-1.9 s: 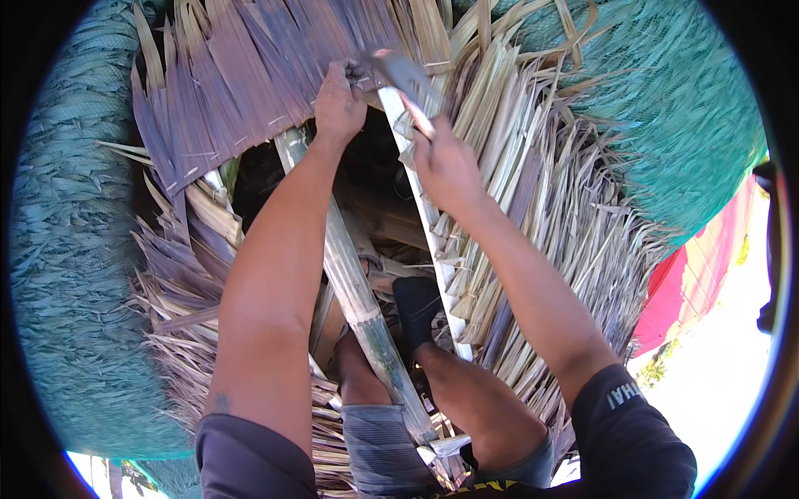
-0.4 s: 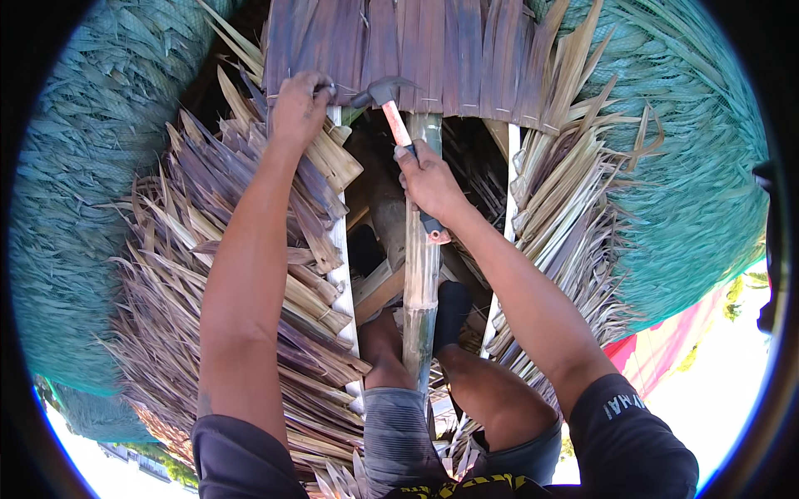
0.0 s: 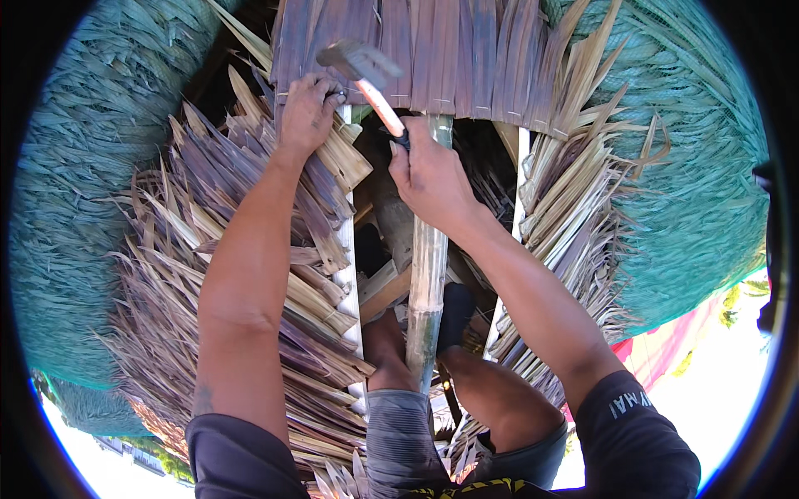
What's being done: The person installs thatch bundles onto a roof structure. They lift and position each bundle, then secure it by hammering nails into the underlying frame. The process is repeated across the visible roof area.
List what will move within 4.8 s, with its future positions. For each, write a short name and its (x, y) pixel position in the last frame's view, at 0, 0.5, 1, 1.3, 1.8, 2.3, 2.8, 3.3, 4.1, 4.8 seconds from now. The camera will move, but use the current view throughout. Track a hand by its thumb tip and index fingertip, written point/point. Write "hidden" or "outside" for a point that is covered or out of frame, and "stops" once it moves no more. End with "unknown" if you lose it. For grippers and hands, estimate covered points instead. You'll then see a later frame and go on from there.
claw hammer: (385, 112) (397, 109) (381, 95) (420, 106) (410, 113) (403, 96) (567, 369) (574, 498) outside (543, 470)
stack of thatch panels: hidden hidden hidden hidden hidden hidden hidden outside (437, 489) (510, 477)
left hand: (335, 98)/(335, 88) (331, 92)/(336, 79) (320, 89)/(324, 65) (284, 78)/(264, 67) (299, 70)/(290, 70) (296, 76)/(275, 75) (532, 357)/(556, 353) (568, 494)/(568, 487) outside (553, 470)/(547, 469)
right hand: (396, 149)/(408, 135) (400, 145)/(411, 130) (392, 135)/(406, 127) (415, 119)/(424, 120) (414, 136)/(424, 131) (386, 139)/(400, 136) (552, 415)/(559, 392) outside/(569, 498) outside (511, 483)/(523, 473)

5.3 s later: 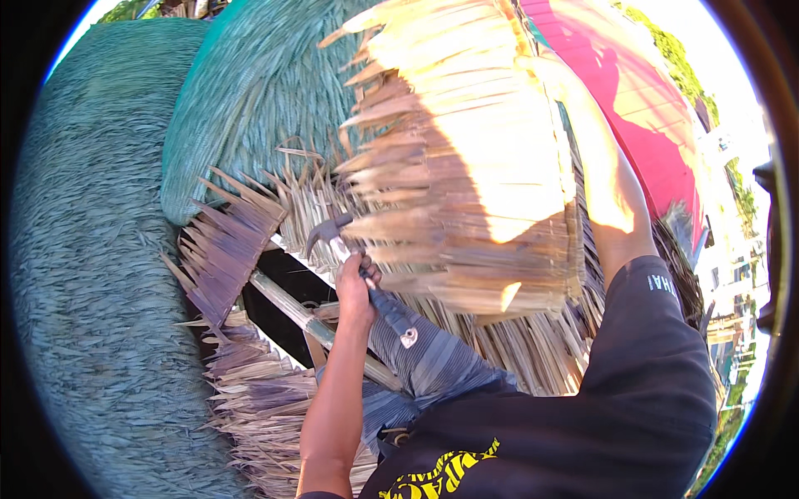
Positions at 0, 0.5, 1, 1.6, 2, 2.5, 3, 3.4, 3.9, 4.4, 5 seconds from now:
claw hammer: (358, 268) (301, 287) (311, 267) (308, 273) (409, 211) (456, 234) (457, 228) (453, 219) (461, 151) (307, 213) (285, 223)
stack of thatch panels: (481, 168) (492, 150) (451, 84) (412, 149) (415, 157) stops
palm thatch panel: hidden hidden hidden hidden hidden hidden (453, 157) (447, 149) (480, 149) (197, 271) (237, 254)
left hand: (356, 250)/(363, 250) (298, 271)/(302, 270) (308, 256)/(311, 257) (305, 257)/(311, 263) (369, 211)/(371, 206) (431, 240)/(416, 218) (410, 241)/(408, 238) (409, 257)/(404, 253) (391, 232)/(392, 223) (206, 300)/(203, 300) (245, 290)/(244, 291)
right hand: (509, 77)/(506, 60) (489, 56)/(498, 43) (454, 110)/(467, 93) (355, 159)/(363, 148) (399, 228)/(400, 220) (440, 241)/(440, 245) (443, 231)/(448, 233) (443, 211)/(449, 212) (442, 181)/(441, 177) (298, 230)/(297, 218) (280, 232)/(285, 225)

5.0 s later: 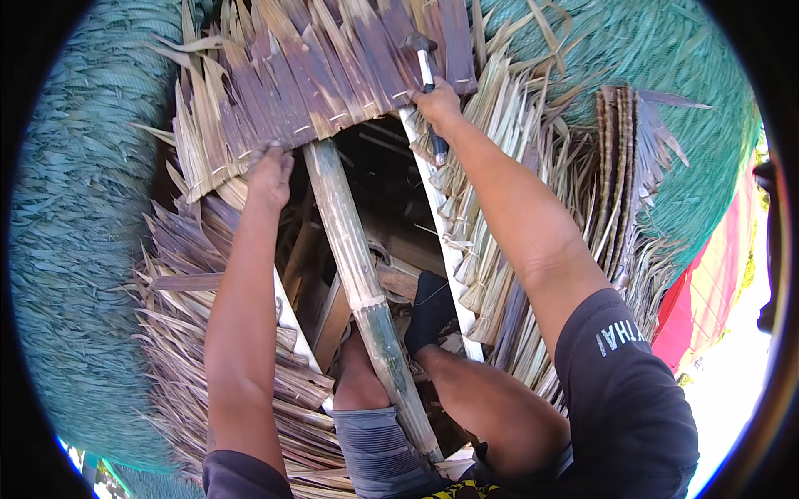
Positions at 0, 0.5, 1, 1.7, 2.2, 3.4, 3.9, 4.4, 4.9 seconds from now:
claw hammer: (428, 85) (431, 86) (455, 113) (461, 111) (458, 121) outside outside outside outside
palm thatch panel: (318, 81) (327, 95) (328, 94) (325, 90) (299, 75) stops
left hand: (279, 141)/(275, 138) (389, 102)/(385, 94) (395, 105)/(391, 99) (386, 107)/(385, 95) (358, 166)/(355, 126) outside/(362, 496) outside outside outside
right hand: (408, 89)/(423, 87) (410, 94)/(424, 90) (464, 146)/(469, 133) (452, 149)/(463, 143) (469, 159)/(479, 155) outside outside outside outside

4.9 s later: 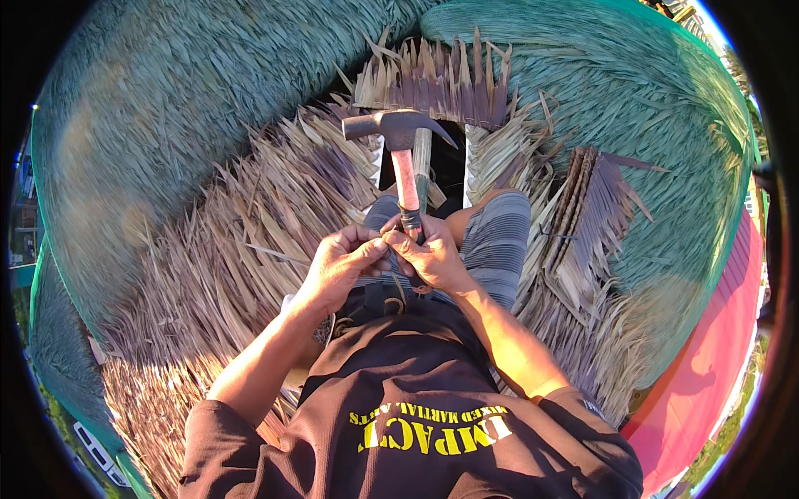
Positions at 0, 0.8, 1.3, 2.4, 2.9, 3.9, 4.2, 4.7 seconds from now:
claw hammer: (407, 190) (430, 209) (443, 218) (421, 204) (428, 128) (410, 98) (403, 100) (400, 98)
palm thatch panel: (433, 85) (433, 85) (433, 85) (433, 85) (433, 85) (424, 95) (426, 98) (425, 102)
small metal nails: (385, 240) (389, 235) (416, 236) (400, 199) hidden hidden hidden hidden
left hand: (380, 241)/(381, 244) (388, 242)/(384, 233) (407, 251)/(412, 234) (387, 200)/(388, 189) (375, 115)/(374, 110) (379, 111)/(377, 109) stops
right hand: (389, 234)/(387, 234) (414, 218)/(397, 222) (454, 199)/(439, 217) (420, 187)/(412, 198) (422, 128)/(423, 137) (407, 101)/(415, 110) (407, 105)/(414, 110) (405, 108)/(410, 111)

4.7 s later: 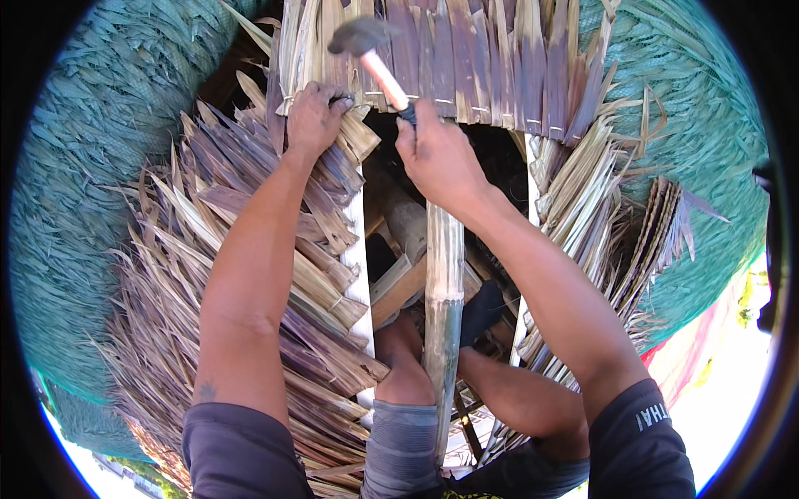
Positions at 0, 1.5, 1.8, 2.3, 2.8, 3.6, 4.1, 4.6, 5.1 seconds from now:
claw hammer: (391, 90) (625, 323) (596, 354) (595, 346) (578, 349) (656, 433) (680, 490) (622, 378) (579, 200)
palm thatch panel: (437, 65) (518, 60) (518, 60) (518, 60) (518, 60) (518, 60) (518, 60) hidden hidden
palm thatch panel: hidden hidden (658, 296) (654, 295) (649, 291) (690, 393) (702, 426) (683, 109) (461, 69)
left hand: (345, 102)/(339, 94) (626, 344)/(629, 338) (614, 342)/(615, 333) (626, 378)/(628, 367) (611, 403)/(613, 394) (653, 403)/(659, 399) (670, 438)/(676, 433) (641, 183)/(623, 159) (382, 112)/(376, 111)
right hand: (405, 124)/(418, 124) (630, 312)/(629, 317) (594, 345)/(590, 344) (588, 348)/(584, 350) (582, 339)/(573, 343) (655, 432)/(650, 431) (675, 496)/(684, 489) (614, 390)/(607, 378) (577, 214)/(576, 213)

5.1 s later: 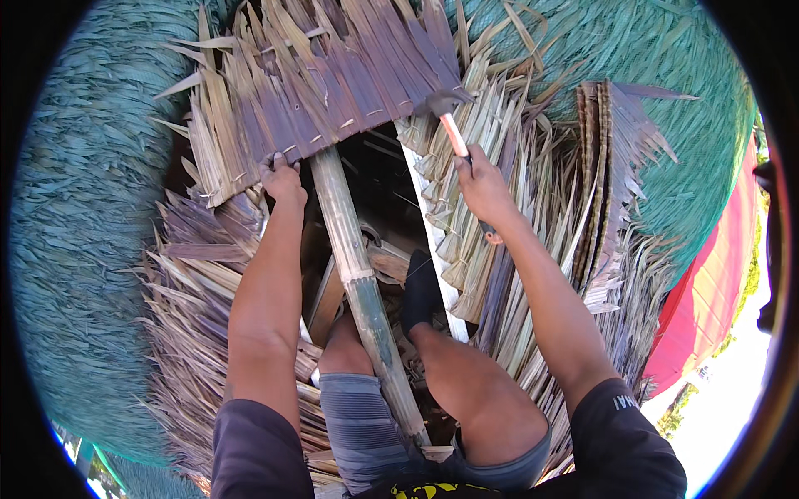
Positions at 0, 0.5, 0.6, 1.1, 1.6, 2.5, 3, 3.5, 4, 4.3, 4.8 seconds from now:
claw hammer: (458, 146) (437, 132) (436, 128) (432, 135) (433, 136) (424, 123) (429, 139) (367, 150) (313, 168) (289, 176) (274, 179)
palm thatch panel: (318, 90) (325, 95) (326, 94) (323, 101) (326, 100) (327, 102) (322, 103) (318, 106) (318, 106) (316, 112) (314, 112)
left hand: (276, 152)/(274, 153) (274, 153)/(273, 153) (273, 152)/(270, 152) (274, 154)/(271, 154) (386, 117)/(380, 112) (385, 125)/(385, 112) (376, 124)/(378, 99) (355, 181)/(345, 173) (246, 188)/(242, 182) (254, 174)/(251, 166) (258, 178)/(253, 170)
right hand: (458, 160)/(465, 160) (443, 149)/(450, 141) (442, 146)/(451, 142) (437, 155)/(446, 151) (440, 156)/(448, 155) (436, 160)/(445, 150) (430, 154)/(439, 155) (366, 129)/(357, 146) (299, 167)/(302, 177) (296, 184)/(309, 179) (285, 193)/(296, 186)

